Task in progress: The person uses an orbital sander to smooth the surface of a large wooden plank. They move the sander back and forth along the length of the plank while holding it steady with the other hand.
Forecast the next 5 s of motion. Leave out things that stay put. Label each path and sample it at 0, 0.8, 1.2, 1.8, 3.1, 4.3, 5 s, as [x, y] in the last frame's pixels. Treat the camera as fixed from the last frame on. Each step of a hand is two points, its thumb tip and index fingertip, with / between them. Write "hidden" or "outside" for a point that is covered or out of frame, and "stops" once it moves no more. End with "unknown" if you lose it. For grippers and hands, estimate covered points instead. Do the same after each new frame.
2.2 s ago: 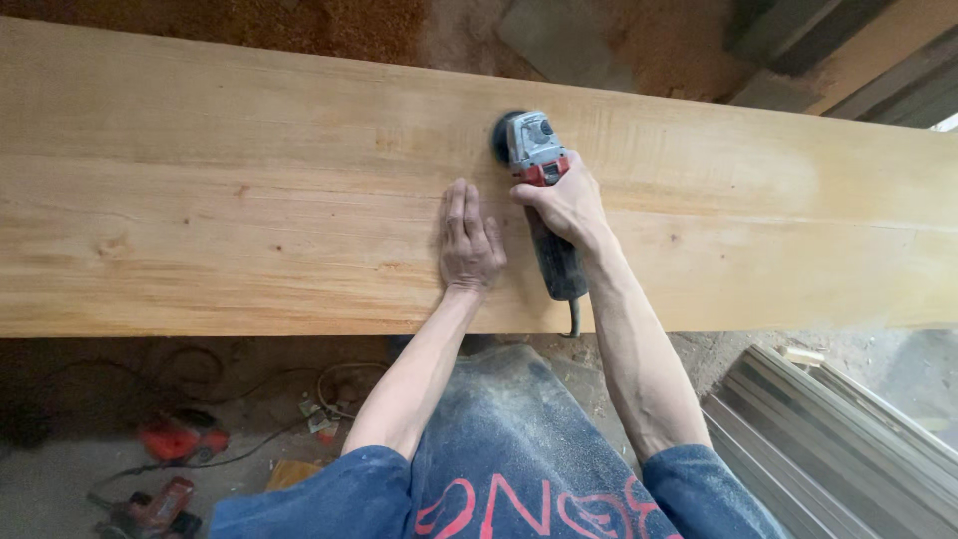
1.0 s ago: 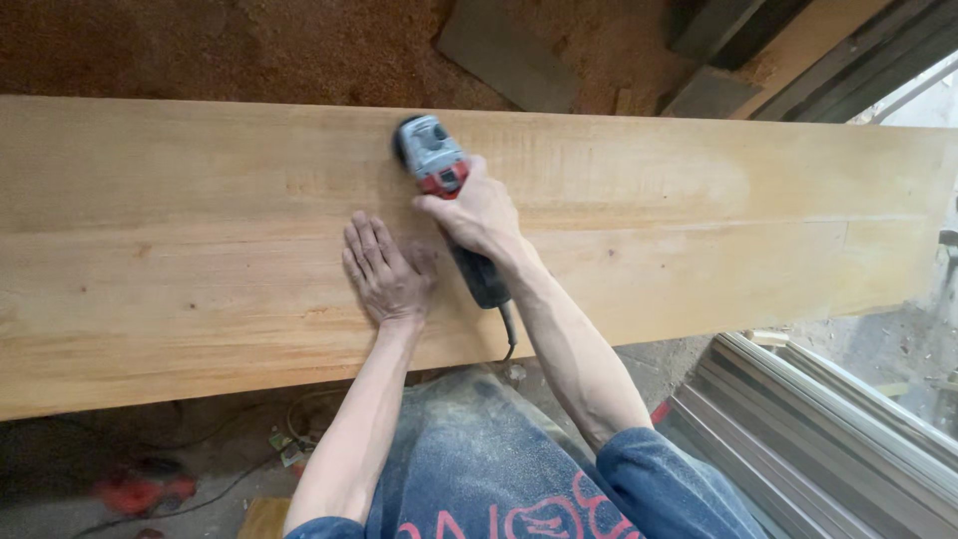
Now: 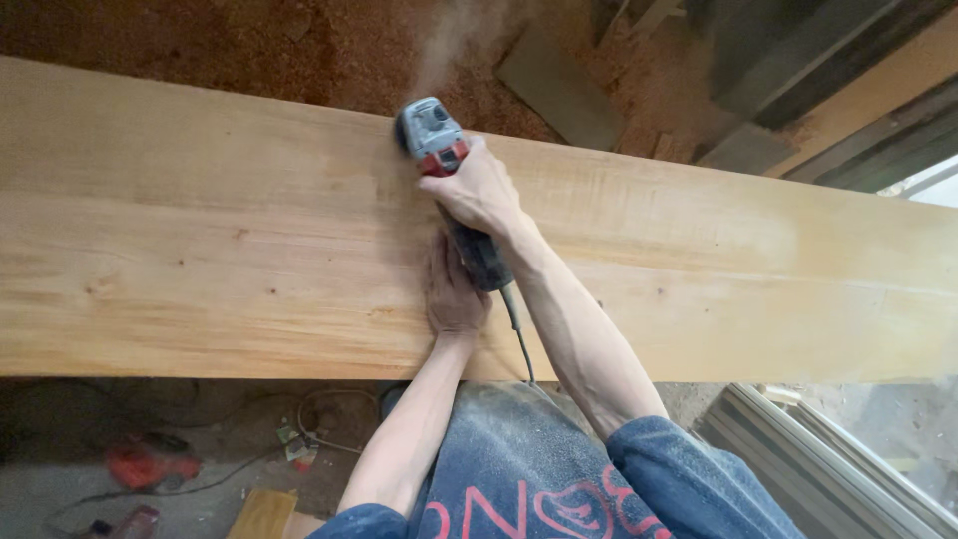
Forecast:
grey, red and black corded sander: [454, 183] [716, 219] [695, 249] [494, 281] [646, 321] [609, 365] [598, 397]
left hand: [475, 267]/[451, 239] [437, 254]/[407, 223] [430, 246]/[399, 215] [417, 241]/[406, 213] [468, 254]/[451, 203] [454, 281]/[439, 232] [457, 277]/[441, 224]
right hand: [424, 184]/[462, 149] [695, 207]/[701, 195] [680, 236]/[685, 225] [475, 285]/[512, 252] [630, 312]/[649, 298] [591, 361]/[614, 341] [580, 392]/[604, 368]

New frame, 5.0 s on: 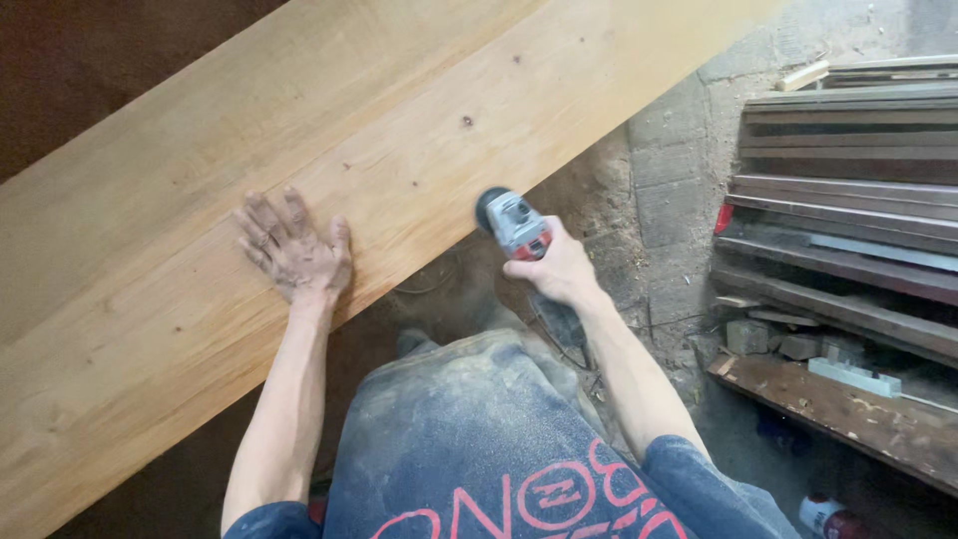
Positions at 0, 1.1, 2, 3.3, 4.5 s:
grey, red and black corded sander: [536, 262] [361, 271] [387, 204] [490, 108] [343, 159]
left hand: [342, 226]/[286, 189] [280, 248]/[248, 222] [307, 229]/[264, 202] [331, 215]/[284, 187] [256, 220]/[213, 197]
right hand: [508, 269]/[535, 226] [338, 293]/[359, 225] [359, 220]/[386, 166] [458, 118]/[479, 75] [313, 170]/[350, 120]

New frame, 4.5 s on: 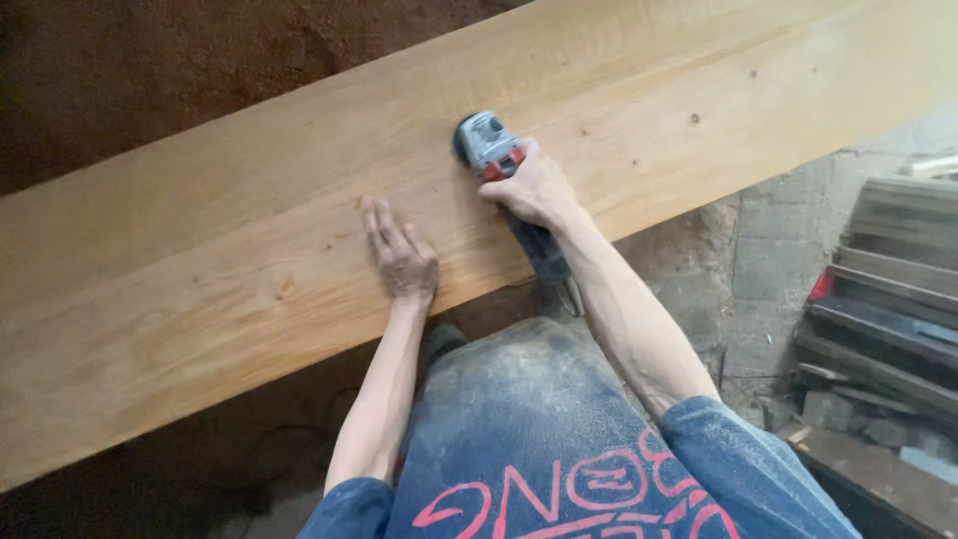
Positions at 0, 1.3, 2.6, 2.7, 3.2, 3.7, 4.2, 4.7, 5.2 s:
grey, red and black corded sander: [509, 186] [614, 267] [624, 268] [595, 282] [565, 285] [571, 285] [689, 249] [578, 251] [518, 273]
left hand: [409, 226]/[379, 200] [426, 232]/[381, 199] [449, 234]/[403, 198] [445, 232]/[405, 196] [445, 230]/[424, 193] [448, 235]/[423, 194] [452, 236]/[409, 195] [426, 236]/[399, 200] [422, 248]/[402, 216]
right hand: [484, 193]/[519, 150] [587, 270]/[613, 238] [600, 270]/[625, 243] [571, 287]/[598, 256] [539, 289]/[566, 256] [545, 290]/[574, 255] [667, 248]/[695, 225] [553, 257]/[579, 223] [498, 284]/[522, 239]

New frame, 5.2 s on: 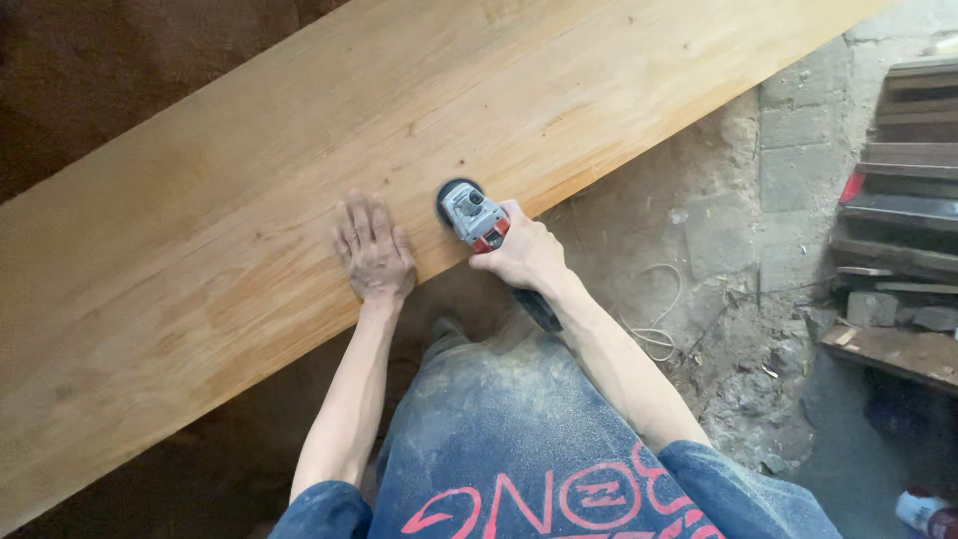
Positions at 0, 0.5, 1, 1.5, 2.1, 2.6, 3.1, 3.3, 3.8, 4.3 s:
grey, red and black corded sander: [495, 249] [604, 212] [486, 279] [553, 223] [581, 163] [518, 188] [484, 201] [564, 145] [433, 205] [548, 121]
left hand: [399, 229]/[374, 197] [399, 234]/[359, 197] [372, 229]/[355, 200] [388, 230]/[362, 199] [395, 231]/[363, 204] [389, 234]/[355, 207] [391, 227]/[349, 205] [396, 228]/[352, 204] [382, 225]/[342, 205] [382, 225]/[342, 203]
right hand: [474, 262]/[499, 212] [577, 217]/[606, 187] [465, 297]/[489, 248] [522, 225]/[541, 196] [554, 175]/[577, 135] [490, 200]/[515, 160] [457, 215]/[477, 168] [535, 153]/[543, 128] [411, 222]/[434, 169] [515, 130]/[529, 91]

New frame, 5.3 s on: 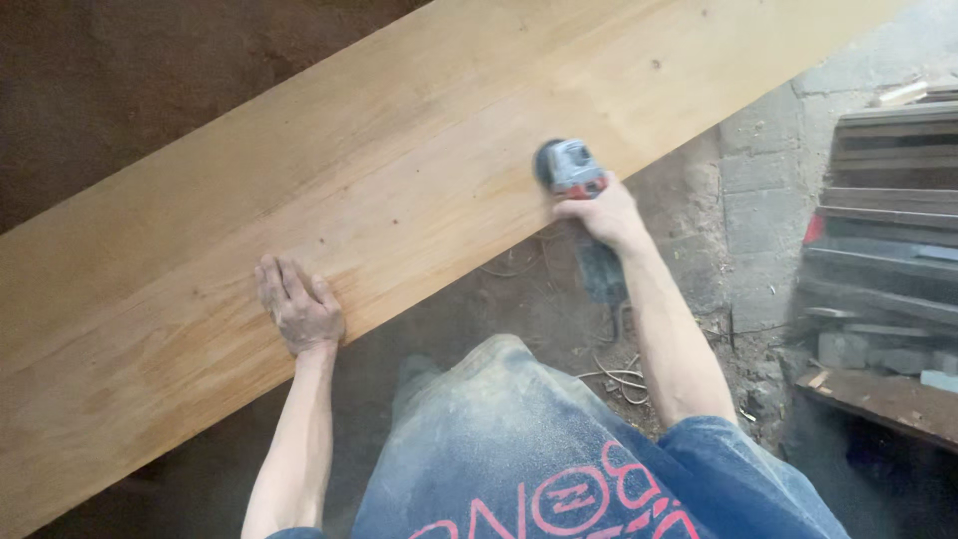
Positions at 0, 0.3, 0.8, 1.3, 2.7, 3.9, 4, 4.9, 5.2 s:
grey, red and black corded sander: [585, 208] [565, 192] [371, 237] [483, 185] [436, 194] [334, 241] [379, 229] [395, 163] [268, 211]
left hand: [319, 278]/[284, 259] [302, 281]/[258, 257] [322, 254]/[279, 234] [332, 255]/[285, 236] [354, 258]/[297, 235] [336, 260]/[282, 246] [339, 259]/[288, 243] [341, 259]/[297, 238] [337, 255]/[296, 238]
right hand: [559, 211]/[583, 181] [539, 189]/[548, 170] [338, 251]/[375, 198] [458, 194]/[481, 156] [410, 211]/[430, 168] [309, 260]/[331, 198] [356, 245]/[375, 186] [363, 171]/[386, 121] [235, 230]/[260, 162]

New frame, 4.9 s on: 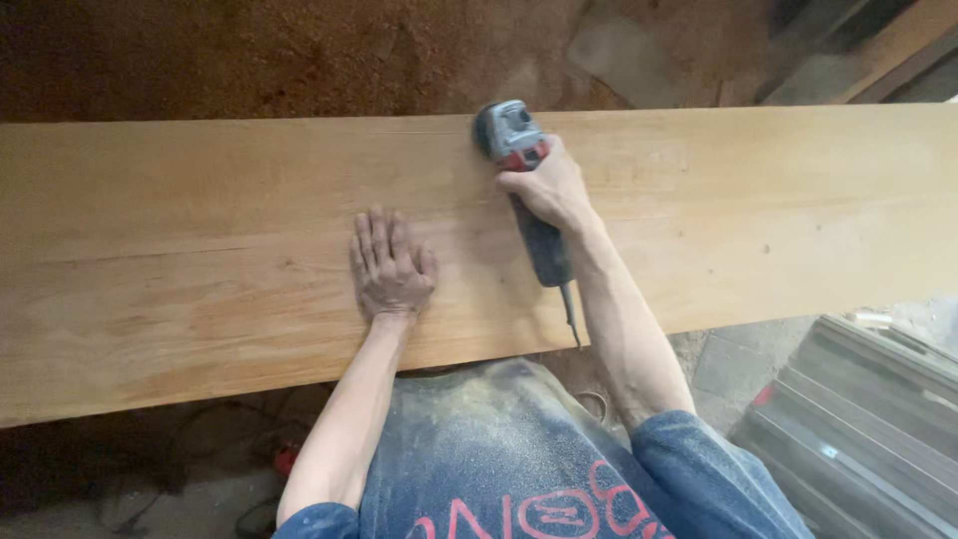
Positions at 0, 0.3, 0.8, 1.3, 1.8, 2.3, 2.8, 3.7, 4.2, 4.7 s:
grey, red and black corded sander: [527, 183] [405, 181] [597, 157] [604, 164] [400, 175] [534, 203] [636, 243] [488, 314] [562, 325] [576, 365]
left hand: [424, 248]/[395, 214] [421, 243]/[392, 214] [416, 245]/[387, 213] [415, 246]/[384, 214] [409, 243]/[376, 213] [413, 252]/[383, 220] [386, 242]/[351, 208] [393, 270]/[378, 233] [401, 276]/[372, 234] [412, 277]/[375, 232]
right hand: [500, 179]/[531, 145] [376, 186]/[413, 136] [571, 152]/[580, 142] [580, 152]/[592, 136] [371, 178]/[410, 139] [512, 207]/[541, 174] [613, 237]/[624, 217] [466, 321]/[491, 279] [542, 322]/[564, 304] [553, 360]/[579, 341]

